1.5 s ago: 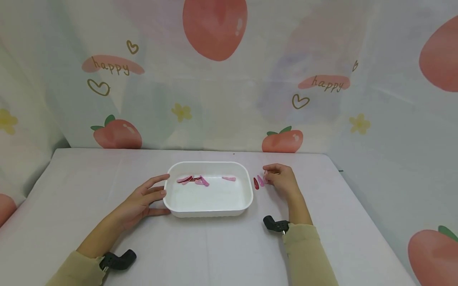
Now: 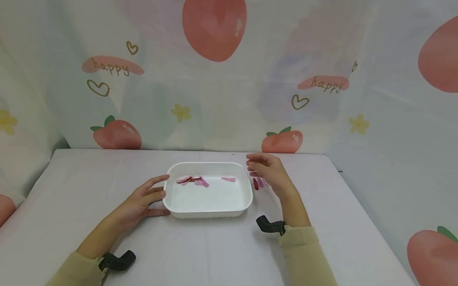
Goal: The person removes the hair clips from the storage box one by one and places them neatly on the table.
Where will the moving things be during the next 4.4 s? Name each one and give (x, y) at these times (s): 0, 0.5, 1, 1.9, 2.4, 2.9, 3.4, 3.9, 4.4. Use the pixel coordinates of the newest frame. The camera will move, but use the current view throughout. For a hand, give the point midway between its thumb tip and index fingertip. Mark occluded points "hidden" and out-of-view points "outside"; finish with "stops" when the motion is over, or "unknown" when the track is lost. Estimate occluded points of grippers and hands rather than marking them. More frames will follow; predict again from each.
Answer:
light pink hair clip: (228, 180) (228, 180) (228, 180) hidden hidden (220, 181) (218, 179) (216, 177) (219, 171)
right hand: (257, 160) (243, 166) (237, 167) (224, 174) (225, 184) (225, 185) (222, 178) (222, 171) (225, 166)

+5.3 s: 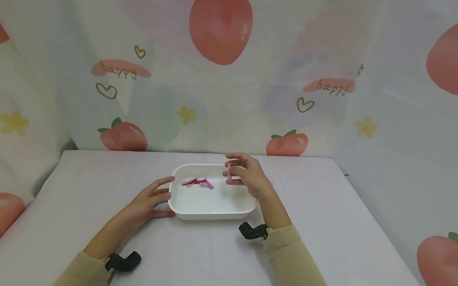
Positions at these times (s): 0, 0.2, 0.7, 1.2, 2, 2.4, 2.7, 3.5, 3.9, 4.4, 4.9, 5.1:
light pink hair clip: (229, 172) (234, 172) (246, 170) (258, 168) (273, 168) (278, 172) (277, 177) (276, 182) stops
right hand: (236, 162) (240, 161) (252, 163) (264, 160) (279, 160) (285, 165) (285, 173) (283, 177) (281, 171) (260, 163) (226, 159) (215, 162)

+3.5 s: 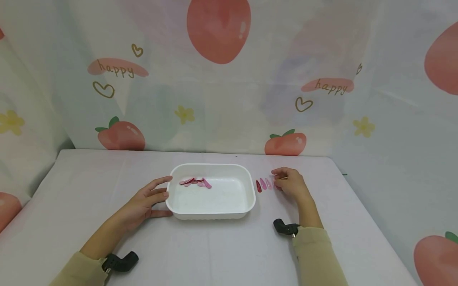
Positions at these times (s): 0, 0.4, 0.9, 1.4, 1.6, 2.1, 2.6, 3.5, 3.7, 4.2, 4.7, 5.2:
bright pink hair clip: (208, 184) (208, 184) (208, 184) (208, 184) (208, 184) (208, 184) (208, 183) (204, 178) (203, 177) (211, 171) (236, 169) (246, 165)
right hand: (281, 177) (279, 171) (258, 163) (224, 158) (213, 162) (211, 173) (213, 184) (213, 174) (212, 173) (218, 167) (243, 165) (254, 161)

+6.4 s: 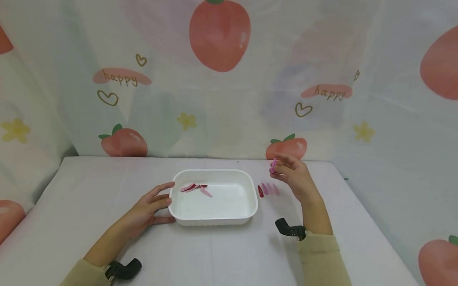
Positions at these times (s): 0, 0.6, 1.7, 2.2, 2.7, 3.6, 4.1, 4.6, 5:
bright pink hair clip: (273, 167) (279, 169) (283, 182) (281, 187) stops
right hand: (281, 161) (287, 164) (291, 176) (288, 180) (288, 180) (252, 169) (226, 172) (207, 176) (206, 184)

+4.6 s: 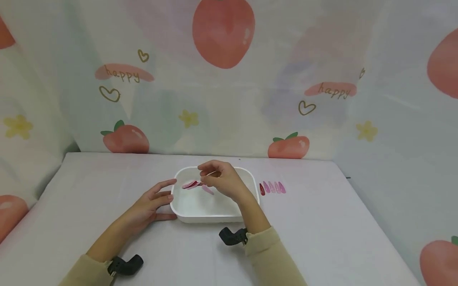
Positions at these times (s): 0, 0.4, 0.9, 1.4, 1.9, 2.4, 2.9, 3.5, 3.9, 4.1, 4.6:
pale pink hair clip: (208, 190) (206, 189) (205, 188) (205, 189) (205, 187) (206, 183) (201, 182) (203, 181) (205, 178) (207, 177) (215, 176)
right hand: (208, 174) (208, 182) (209, 190) (213, 194) (211, 189) (210, 186) (209, 180) (209, 178) (211, 177) (212, 176) (220, 176)

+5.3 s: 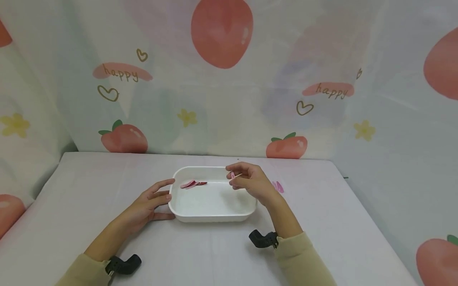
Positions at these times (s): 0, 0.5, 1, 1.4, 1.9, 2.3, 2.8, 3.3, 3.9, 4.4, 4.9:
pale pink hair clip: (233, 176) (250, 175) (277, 171) (287, 175) (286, 184) stops
right hand: (237, 175) (255, 174) (281, 168) (292, 172) (292, 180) (292, 179) (289, 171) (270, 168) (244, 167) (219, 172) (200, 181)

